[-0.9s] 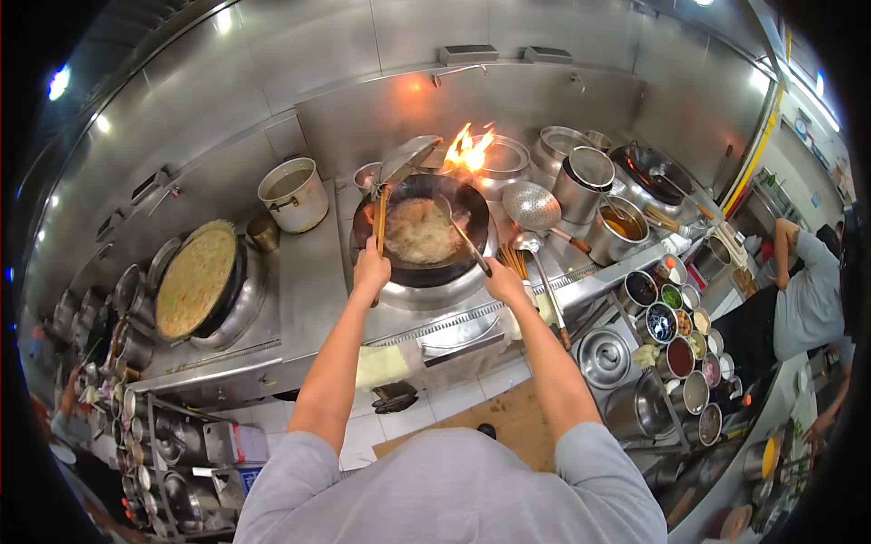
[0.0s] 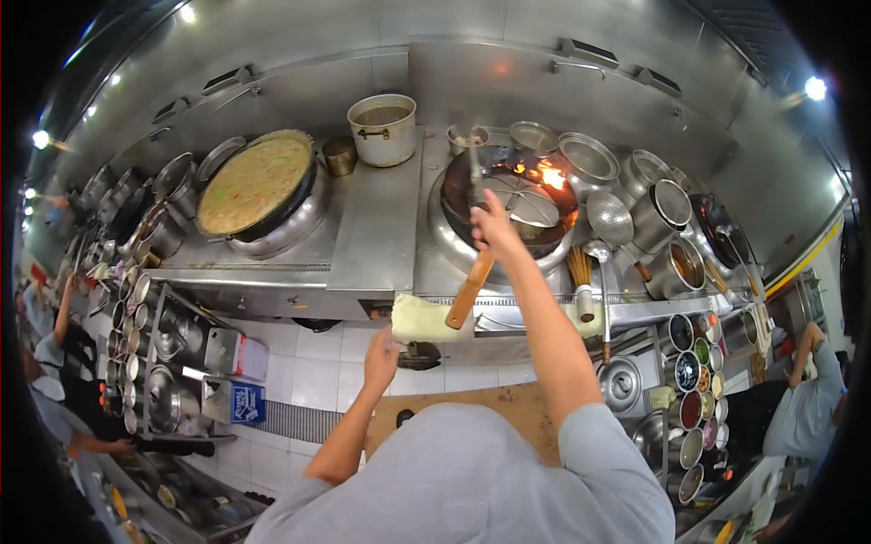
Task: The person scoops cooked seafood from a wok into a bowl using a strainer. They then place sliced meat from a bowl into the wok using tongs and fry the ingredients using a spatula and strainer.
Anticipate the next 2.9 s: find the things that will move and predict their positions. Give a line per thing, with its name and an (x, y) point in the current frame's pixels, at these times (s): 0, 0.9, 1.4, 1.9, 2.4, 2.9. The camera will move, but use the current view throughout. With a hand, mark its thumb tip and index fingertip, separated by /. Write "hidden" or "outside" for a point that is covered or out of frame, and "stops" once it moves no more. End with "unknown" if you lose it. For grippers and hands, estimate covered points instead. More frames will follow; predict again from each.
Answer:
wire mesh strainer with wooden handle: (502, 220) (502, 220) (502, 220) (502, 220) (508, 213) (503, 178)
metal spatula with dark handle: (475, 174) (424, 256) stops
long-handled steel ladle: (604, 292) (604, 292) (604, 292) (604, 292) (605, 293) (611, 228)
left hand: (397, 346)/(390, 325) (337, 417)/(327, 404) (440, 328)/(437, 301) (466, 301)/(469, 283) (482, 301)/(487, 271) (501, 260)/(494, 236)
right hand: (475, 210)/(487, 191) (489, 429)/(490, 419) (540, 472)/(541, 468) (606, 381)/(616, 377) (598, 341)/(601, 340) (617, 283)/(619, 278)

